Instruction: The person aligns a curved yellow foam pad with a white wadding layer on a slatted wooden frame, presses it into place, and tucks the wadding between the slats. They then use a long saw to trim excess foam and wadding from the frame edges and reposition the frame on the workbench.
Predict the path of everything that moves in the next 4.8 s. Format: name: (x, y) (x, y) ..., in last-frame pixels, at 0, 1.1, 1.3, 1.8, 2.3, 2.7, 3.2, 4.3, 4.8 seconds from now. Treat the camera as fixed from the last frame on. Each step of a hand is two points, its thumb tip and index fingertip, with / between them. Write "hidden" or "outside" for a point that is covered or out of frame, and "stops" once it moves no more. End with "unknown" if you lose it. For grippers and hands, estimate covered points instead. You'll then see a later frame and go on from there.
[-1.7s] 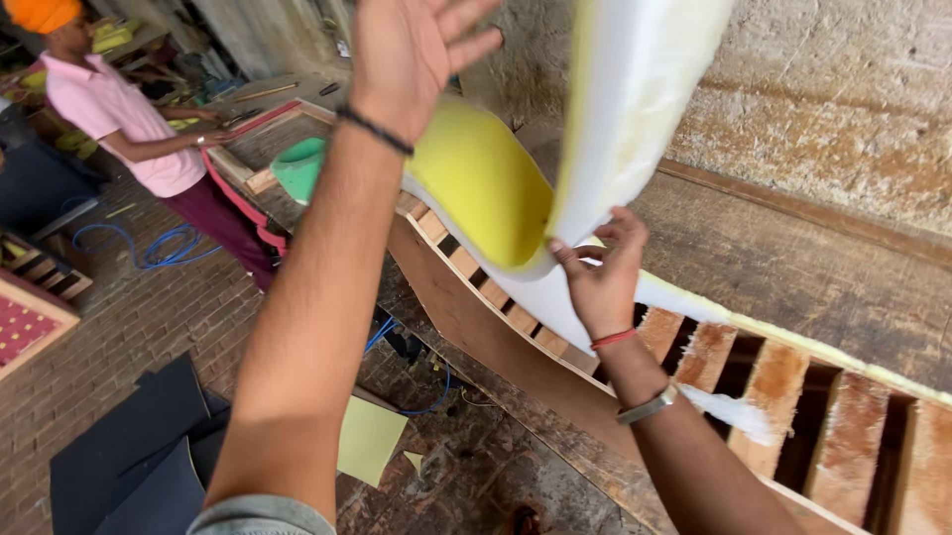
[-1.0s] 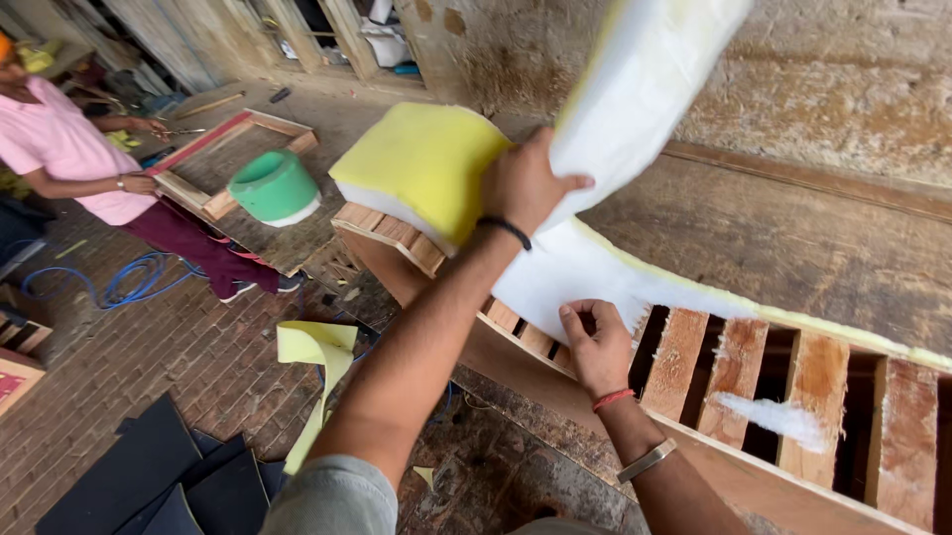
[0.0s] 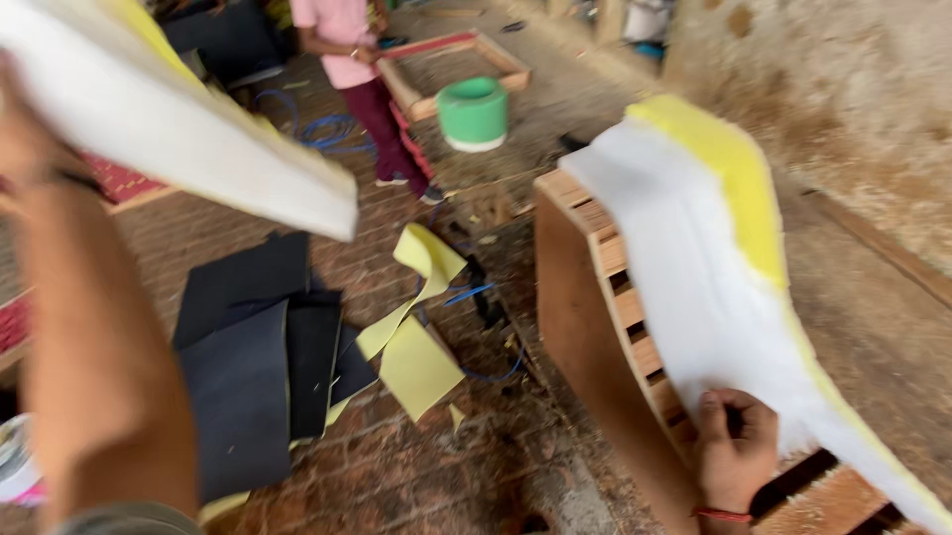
long yellow and white foam pad: hidden (283, 400) (232, 444) outside hidden hidden hidden hidden hidden
torn white foam strip: (672, 267) (672, 267) (672, 267) (672, 267) (672, 267) (672, 267) (672, 267) (675, 255) (695, 263)
right hand: (713, 396)/(720, 400) (444, 472)/(445, 462) (399, 500)/(400, 491) outside unknown

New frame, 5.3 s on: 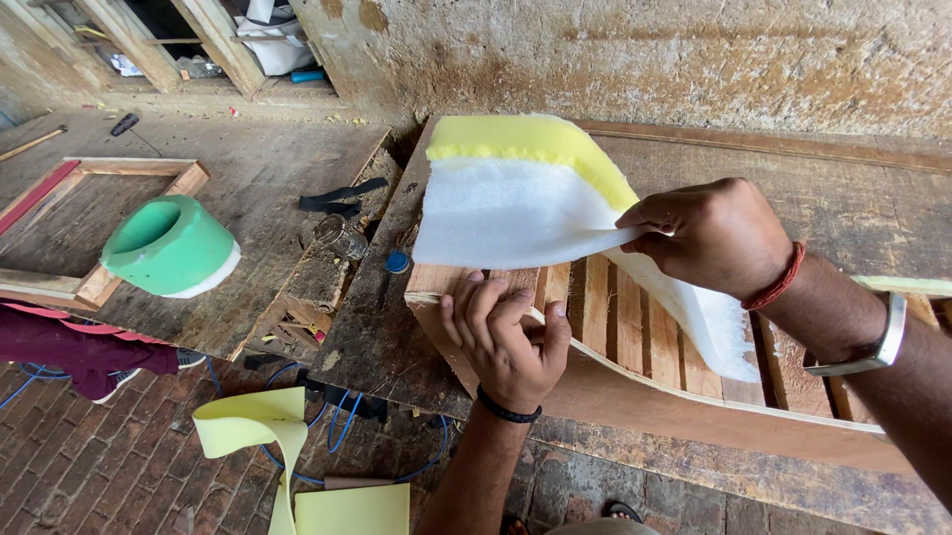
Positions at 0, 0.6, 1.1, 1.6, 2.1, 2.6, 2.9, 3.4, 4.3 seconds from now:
torn white foam strip: (595, 230) (565, 249) (557, 227) (556, 195) (548, 226) (505, 227) (507, 226) (527, 236) (584, 253)
left hand: (553, 302)/(522, 291) (548, 293)/(518, 284) (539, 289)/(512, 280) (541, 277)/(514, 269) (536, 280)/(509, 273) (532, 279)/(508, 272) (529, 279)/(508, 273) (532, 284)/(508, 279) (547, 303)/(517, 298)
right hand: (633, 242)/(626, 225) (615, 350)/(578, 249) (566, 241)/(517, 206) (570, 206)/(587, 195) (555, 230)/(525, 195) (437, 243)/(399, 219) (429, 208)/(412, 187) (549, 299)/(501, 190) (706, 306)/(702, 293)

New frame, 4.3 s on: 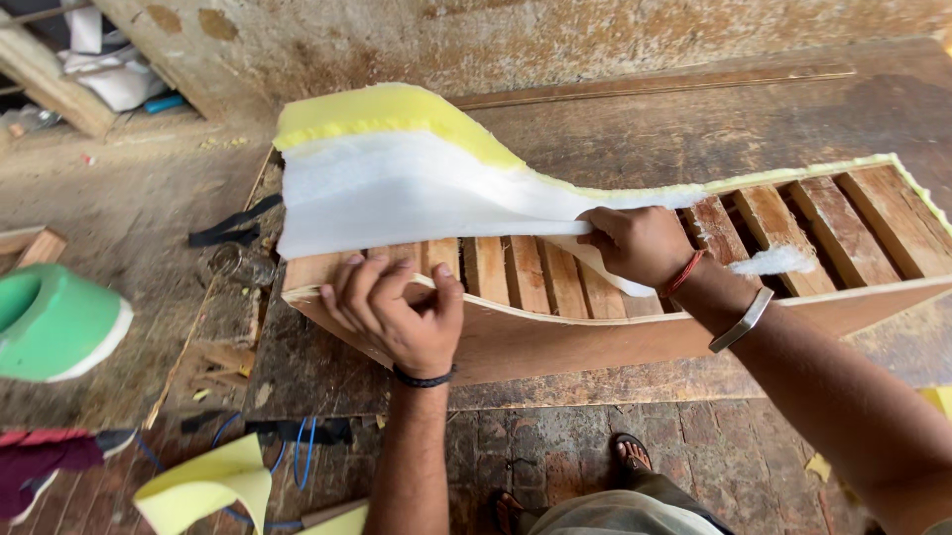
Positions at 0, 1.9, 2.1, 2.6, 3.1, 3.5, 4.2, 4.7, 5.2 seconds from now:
torn white foam strip: (469, 211) (394, 36) (326, 9) (608, 160) (902, 317) outside outside outside outside
left hand: (436, 262)/(405, 265) (428, 234)/(398, 237) (418, 231)/(391, 229) (424, 235)/(383, 238) (712, 385)/(710, 360) (891, 400)/(896, 384) outside outside outside
right hand: (588, 232)/(582, 222) outside outside outside (891, 410)/(906, 384) outside outside outside outside

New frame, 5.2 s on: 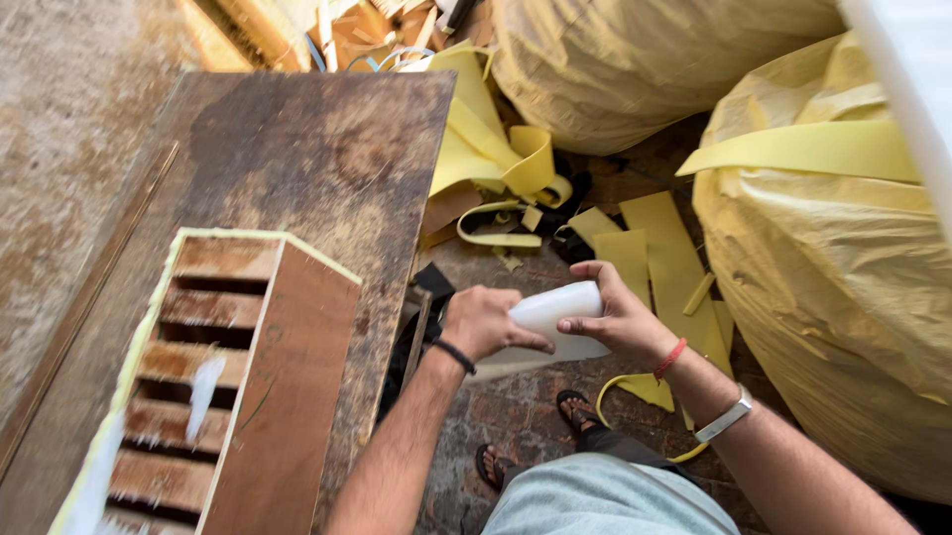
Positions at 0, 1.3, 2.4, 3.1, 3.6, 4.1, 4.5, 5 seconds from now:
left hand: (551, 353)/(515, 319) (282, 500)/(286, 486) outside outside outside outside outside outside
right hand: (564, 325)/(573, 276) (320, 421)/(316, 435) outside outside outside outside outside outside

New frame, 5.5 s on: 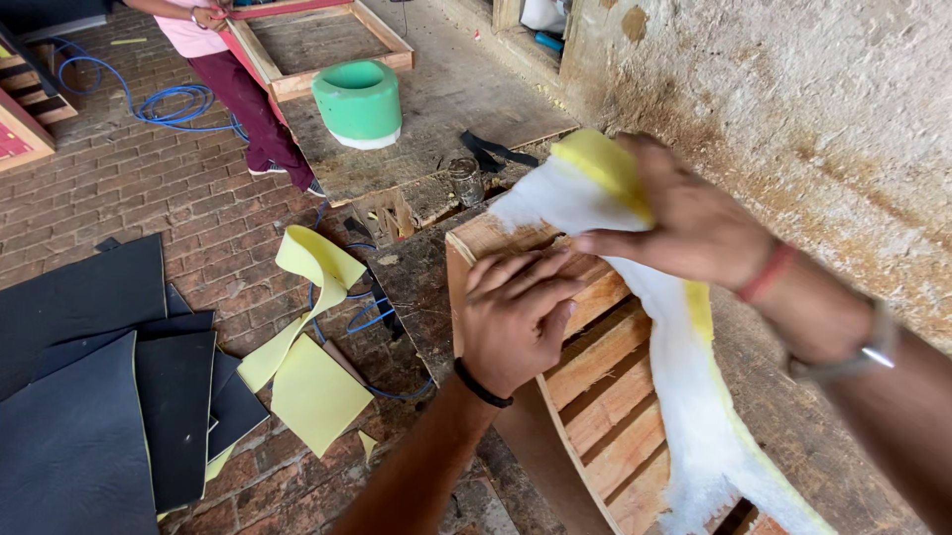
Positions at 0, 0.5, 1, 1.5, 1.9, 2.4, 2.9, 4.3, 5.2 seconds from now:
white foam strip with yellow edge: (632, 208) (602, 224) (611, 227) (625, 226) (628, 221) (596, 238) (632, 236) (661, 235) (639, 257)
left hand: (570, 291)/(576, 284) (582, 328)/(589, 315) (586, 358)/(597, 333) (515, 271)/(509, 277) (519, 276)/(511, 304) (513, 277)/(516, 297) (520, 281)/(506, 311) (519, 282)/(505, 314) (521, 286)/(515, 311)
right hand: (587, 251)/(632, 138) (563, 239)/(605, 148) (568, 248)/(609, 174) (536, 224)/(576, 206) (558, 182)/(600, 195) (506, 216)/(562, 173) (573, 195)/(609, 209) (613, 185)/(650, 212) (553, 222)/(631, 161)

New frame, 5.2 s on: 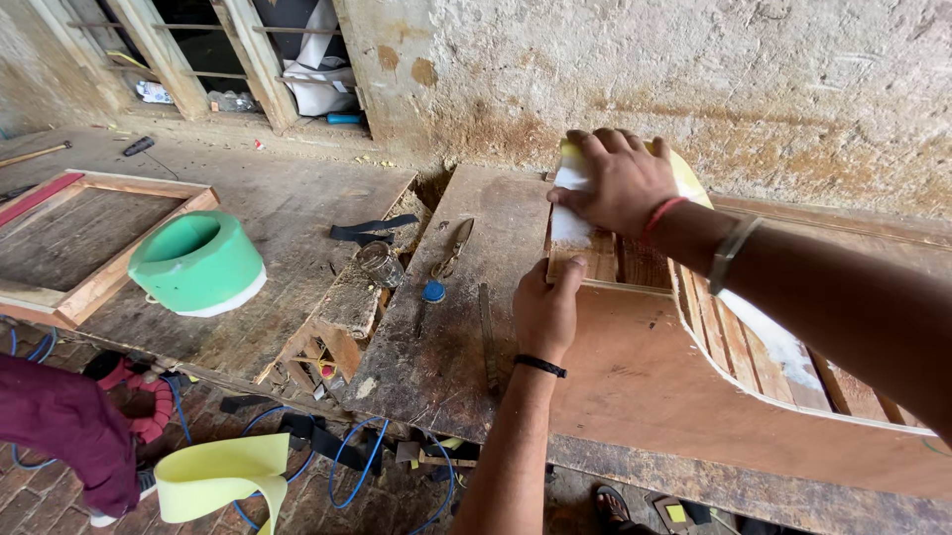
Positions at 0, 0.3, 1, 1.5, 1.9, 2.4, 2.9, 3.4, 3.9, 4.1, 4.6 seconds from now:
white foam strip with yellow edge: (666, 171) (649, 158) (784, 190) (864, 359) outside outside outside hidden outside outside hidden
left hand: (578, 259)/(575, 286) (580, 260)/(579, 286) (568, 278)/(569, 299) (528, 292)/(529, 302) outside/(795, 483) outside outside outside outside outside outside
right hand: (554, 204)/(576, 131) (573, 157)/(589, 132) (912, 133)/(862, 137) unknown

